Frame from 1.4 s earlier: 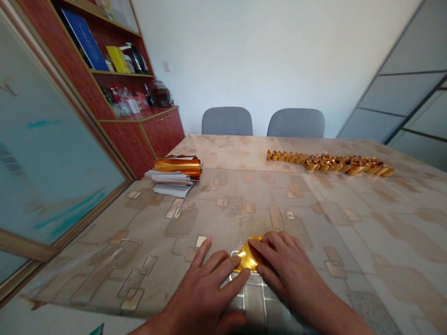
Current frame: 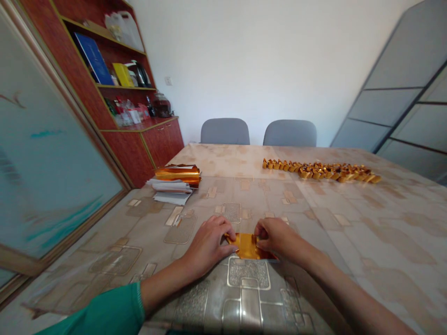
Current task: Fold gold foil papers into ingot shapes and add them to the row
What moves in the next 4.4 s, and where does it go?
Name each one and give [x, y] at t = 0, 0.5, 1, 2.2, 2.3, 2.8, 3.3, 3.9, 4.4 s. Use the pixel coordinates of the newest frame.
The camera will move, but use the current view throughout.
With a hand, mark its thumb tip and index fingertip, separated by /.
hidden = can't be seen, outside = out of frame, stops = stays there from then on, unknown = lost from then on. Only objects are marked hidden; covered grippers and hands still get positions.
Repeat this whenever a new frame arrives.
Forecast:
gold foil paper: [247, 247] [248, 247] [248, 245] [260, 254] stops
left hand: [236, 245]/[235, 241] [234, 246]/[236, 236] [234, 240]/[237, 237] [252, 330]/[259, 271] [251, 330]/[258, 272] [250, 329]/[258, 271] [239, 299]/[251, 268] [234, 272]/[247, 268] [230, 265]/[242, 262]
right hand: [265, 244]/[259, 241] [265, 247]/[261, 243] [265, 248]/[262, 249] [287, 272]/[271, 259] [288, 271]/[271, 259] [289, 263]/[273, 255] [293, 261]/[275, 253] [294, 257]/[275, 252] [289, 258]/[274, 254]

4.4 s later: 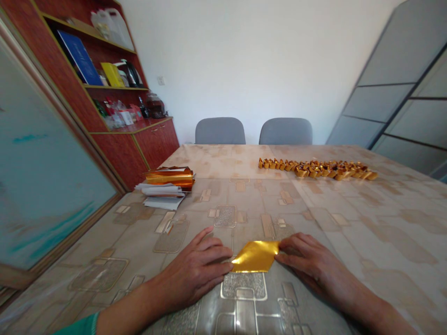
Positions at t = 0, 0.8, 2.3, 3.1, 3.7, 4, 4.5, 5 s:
gold foil paper: [255, 257] [250, 255] [249, 252] [253, 256] [250, 253] [253, 255] [250, 250] [250, 248]
left hand: [223, 274]/[236, 270] [228, 267]/[238, 269] [232, 281]/[246, 267] [233, 263]/[245, 265] [235, 269]/[247, 261] [236, 273]/[248, 267] [234, 274]/[244, 266] [236, 275]/[250, 258]
right hand: [286, 264]/[270, 260] [267, 263]/[264, 261] [261, 248]/[259, 245] [266, 254]/[252, 253] [265, 248]/[257, 247] [268, 259]/[271, 265] [259, 240]/[260, 247] [258, 237]/[261, 243]

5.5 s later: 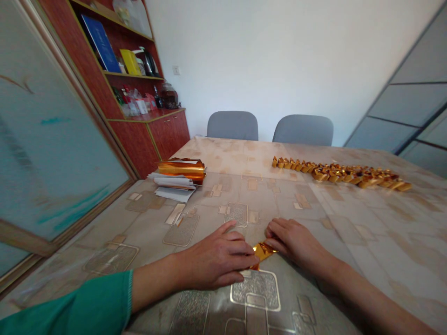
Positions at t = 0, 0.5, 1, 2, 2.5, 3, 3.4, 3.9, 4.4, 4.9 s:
left hand: [247, 281]/[259, 268] [245, 280]/[257, 271] [246, 283]/[259, 268] [250, 271]/[259, 269] [243, 273]/[256, 272] [246, 273]/[255, 275] [247, 273]/[260, 275] [244, 274]/[259, 274] [236, 300]/[248, 275] [254, 273]/[265, 259]
right hand: [266, 239]/[270, 242] [262, 241]/[270, 241] [261, 242]/[270, 243] [260, 246]/[270, 248] [256, 245]/[267, 245] [260, 242]/[269, 237] [278, 277]/[267, 264] [266, 276]/[260, 249] [266, 285]/[259, 250] [280, 260]/[270, 240]

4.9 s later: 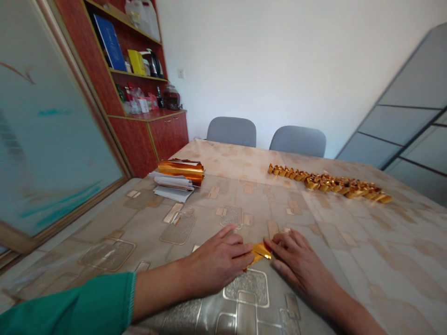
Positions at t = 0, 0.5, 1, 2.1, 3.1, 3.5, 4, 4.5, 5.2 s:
gold foil paper: [258, 253] [256, 252] [256, 253] [261, 217] [258, 216] [256, 217] [257, 221] [256, 237] [257, 255]
left hand: [245, 273]/[256, 260] [244, 274]/[258, 259] [243, 272]/[259, 260] [262, 216]/[252, 212] [263, 217]/[255, 214] [265, 222]/[256, 216] [265, 226]/[254, 221] [246, 234]/[242, 235] [244, 259]/[244, 260]
right hand: [270, 261]/[262, 242] [271, 289]/[259, 254] [269, 282]/[259, 249] unknown

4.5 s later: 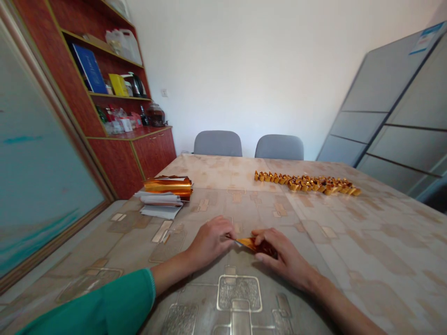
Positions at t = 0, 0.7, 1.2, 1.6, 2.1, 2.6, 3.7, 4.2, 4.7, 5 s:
gold foil paper: [247, 243] [249, 261] [252, 273] [250, 275] [250, 272] [248, 269] [250, 261] [249, 260] stops
left hand: [237, 242]/[234, 243] [237, 267]/[237, 268] [236, 329]/[248, 280] [225, 319]/[243, 283] [224, 317]/[238, 288] [224, 288]/[227, 291] [229, 274]/[239, 275] [230, 273]/[241, 274] [233, 270]/[241, 273] [234, 271]/[242, 273]
right hand: [260, 248]/[258, 246] [260, 270]/[260, 271] [272, 299]/[260, 291] [281, 308]/[261, 285] [279, 289]/[262, 275] [278, 283]/[261, 271] [268, 261]/[261, 259] [265, 264]/[259, 265] [259, 250]/[256, 255] [254, 248]/[254, 253]

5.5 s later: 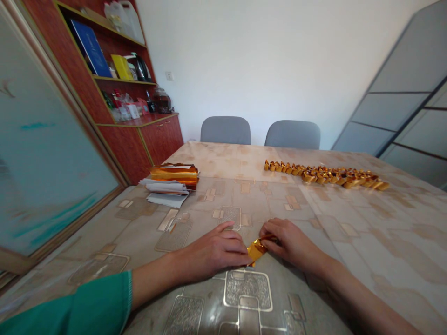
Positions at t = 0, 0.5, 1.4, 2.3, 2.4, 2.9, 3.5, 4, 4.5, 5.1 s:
gold foil paper: [255, 251] [257, 252] [260, 246] [261, 243] [261, 243] [258, 247] [258, 251] [258, 220] [270, 220] [256, 214]
left hand: [244, 264]/[251, 266] [243, 264]/[250, 268] [244, 265]/[262, 264] [253, 252]/[253, 248] [254, 252]/[253, 244] [255, 246]/[253, 246] [256, 254]/[256, 244] [262, 222]/[254, 225] [260, 215]/[257, 213] [258, 211]/[250, 214]
right hand: [265, 242]/[264, 244] [263, 241]/[266, 241] [265, 239]/[268, 239] [258, 248]/[267, 240] [259, 247]/[267, 240] [268, 239]/[268, 242] [269, 240]/[270, 244] [268, 215]/[273, 205] [274, 211]/[268, 221] [266, 218]/[265, 215]

